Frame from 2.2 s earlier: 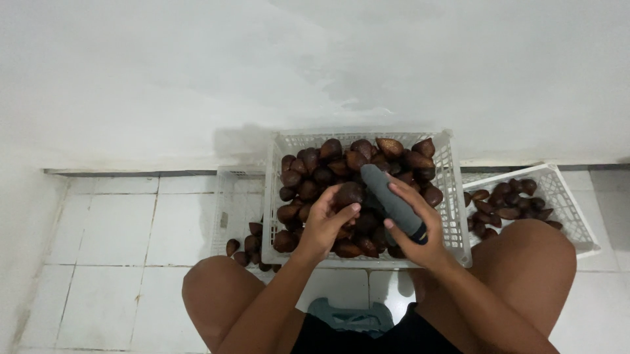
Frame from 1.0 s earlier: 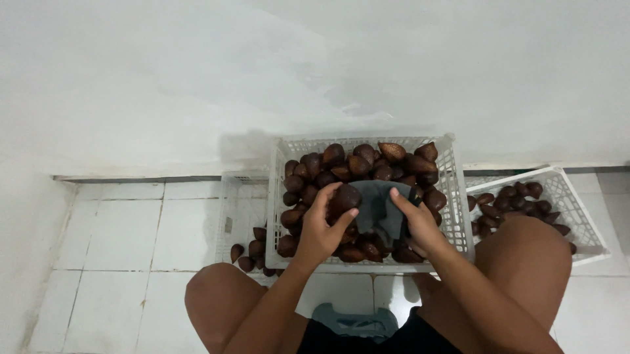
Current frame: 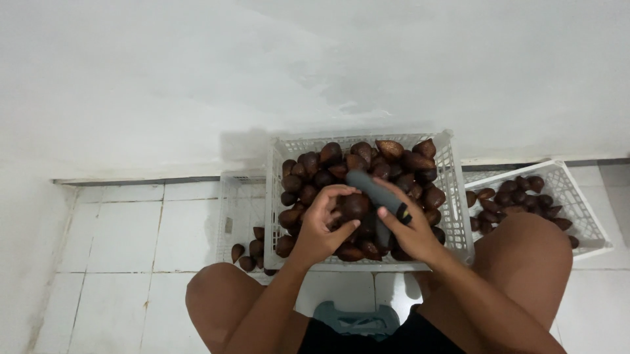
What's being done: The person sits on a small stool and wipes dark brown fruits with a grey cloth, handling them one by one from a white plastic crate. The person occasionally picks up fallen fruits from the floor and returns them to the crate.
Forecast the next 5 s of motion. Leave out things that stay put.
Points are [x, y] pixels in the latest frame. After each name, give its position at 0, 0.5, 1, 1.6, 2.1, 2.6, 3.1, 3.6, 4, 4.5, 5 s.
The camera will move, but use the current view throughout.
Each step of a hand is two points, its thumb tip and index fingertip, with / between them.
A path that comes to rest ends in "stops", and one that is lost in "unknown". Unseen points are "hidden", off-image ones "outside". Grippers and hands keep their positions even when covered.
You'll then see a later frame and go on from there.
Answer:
grey cloth: [380, 200] [388, 205] [368, 209] [399, 198] [387, 212] [417, 195] [384, 224] [401, 196] [390, 209] [385, 208] [423, 197]
dark brown salak fruit: [353, 206] [362, 210] [358, 223] [371, 211] [372, 221] [374, 212] [361, 226] [370, 213] [372, 228] [367, 224] [382, 217]
left hand: [360, 221]/[351, 195] [366, 221]/[367, 197] [364, 226]/[365, 212] [368, 218]/[372, 209] [374, 231]/[379, 218] [376, 229]/[356, 203] [377, 242]/[368, 216] [372, 228]/[356, 210] [382, 238]/[371, 224] [380, 236]/[363, 215] [383, 235]/[365, 214]
right hand: [378, 209]/[374, 180] [370, 209]/[379, 188] [350, 251]/[369, 189] [389, 203]/[394, 184] [387, 206]/[378, 192] [427, 195]/[423, 175] [374, 239]/[376, 204] [404, 212]/[407, 182] [376, 213]/[385, 193] [386, 233]/[386, 196] [430, 201]/[429, 180]

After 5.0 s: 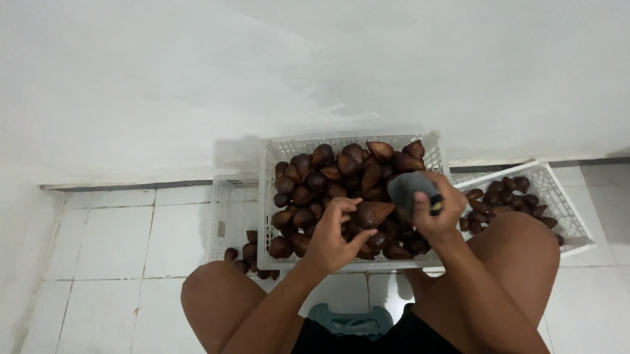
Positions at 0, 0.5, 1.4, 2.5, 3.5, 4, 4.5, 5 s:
grey cloth: [411, 193] [388, 205] [396, 183] [369, 194] [374, 188] [373, 191] [365, 194] [361, 196]
dark brown salak fruit: [372, 213] [371, 221] [348, 199] [342, 192] [350, 199] [351, 200] [347, 200] [346, 204]
left hand: [373, 231]/[356, 210] [381, 236]/[363, 210] [355, 212]/[338, 192] [340, 199]/[343, 185] [346, 206]/[347, 191] [342, 201]/[346, 187] [341, 205]/[340, 193] [344, 207]/[347, 193]
right hand: [418, 196]/[418, 176] [378, 214]/[386, 193] [413, 164]/[413, 172] [365, 214]/[374, 180] [384, 200]/[384, 171] [379, 206]/[377, 179] [371, 209]/[369, 180] [366, 215]/[368, 184]

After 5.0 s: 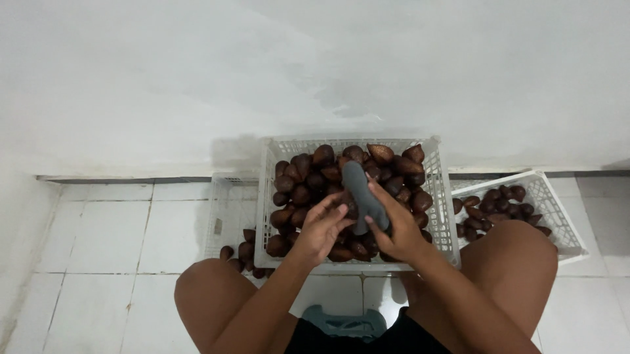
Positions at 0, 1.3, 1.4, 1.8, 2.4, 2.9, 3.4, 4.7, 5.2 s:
grey cloth: [363, 197] [354, 211] [363, 196] [377, 204] [378, 199] [367, 193] [356, 221] [356, 214] [279, 253]
dark brown salak fruit: [348, 205] [345, 203] [345, 203] [342, 195] [344, 194] [345, 200] [339, 224] [335, 218] [274, 258]
left hand: [345, 207]/[348, 194] [347, 210]/[345, 197] [348, 209]/[347, 197] [348, 211]/[344, 187] [344, 208]/[344, 188] [340, 208]/[342, 195] [358, 235]/[341, 206] [326, 231]/[325, 219] [175, 240]/[184, 227]
right hand: [367, 215]/[370, 185] [361, 227]/[351, 199] [370, 218]/[366, 185] [379, 229]/[388, 197] [382, 220]/[388, 188] [373, 213]/[369, 179] [349, 239]/[352, 209] [343, 212]/[354, 203] [269, 250]/[281, 234]

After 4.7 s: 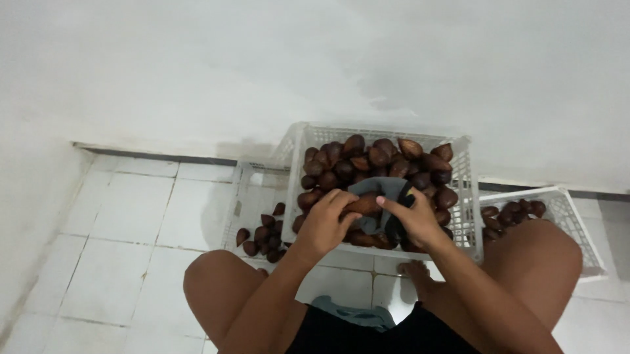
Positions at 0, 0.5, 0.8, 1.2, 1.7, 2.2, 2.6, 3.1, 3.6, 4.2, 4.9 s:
grey cloth: [386, 202] [309, 230] [275, 276] [273, 242] [279, 234] [262, 240] [241, 245] [327, 201] [382, 220] [388, 239] [439, 175]
dark brown salak fruit: [364, 205] [305, 236] [269, 278] hidden hidden hidden [255, 193] stops
left hand: [358, 212]/[358, 201] [221, 200]/[232, 189] [156, 210]/[163, 194] [136, 201]/[136, 190] [141, 200]/[143, 188] [152, 198]/[154, 188] [202, 192]/[197, 181] [310, 200]/[309, 182] [373, 213]/[374, 199] [392, 202]/[394, 186] [368, 162]/[364, 157]
right hand: [374, 198]/[384, 191] [302, 225]/[311, 213] [257, 265]/[276, 264] [264, 234]/[289, 234] [271, 228]/[293, 230] [253, 229]/[280, 229] [238, 242]/[251, 231] [340, 188]/[344, 171] [396, 220]/[411, 149] [398, 249]/[388, 224] [448, 192]/[442, 183]

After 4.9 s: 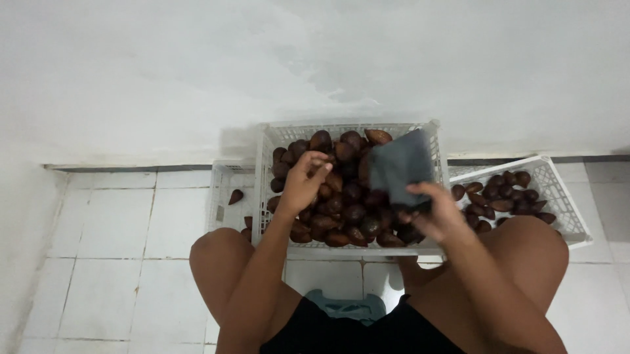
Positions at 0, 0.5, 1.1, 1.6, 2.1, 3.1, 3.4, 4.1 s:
grey cloth: [402, 170] [450, 144] [421, 147] [351, 183] [375, 175] [380, 172] [361, 181] [361, 180]
dark brown salak fruit: hidden hidden [314, 184] [330, 180] [346, 169] [348, 170] [347, 184] [344, 182]
left hand: [328, 164]/[326, 158] [303, 213]/[295, 196] [321, 197]/[316, 175] [350, 186]/[343, 171] [352, 180]/[338, 159] [349, 176]/[344, 155] [360, 192]/[344, 176] [358, 190]/[348, 176]
right hand: [411, 188]/[407, 177] [445, 159]/[452, 148] [425, 151]/[428, 146] [361, 203]/[347, 166] [382, 188]/[381, 150] [390, 190]/[385, 147] [371, 199]/[360, 159] [373, 200]/[362, 161]

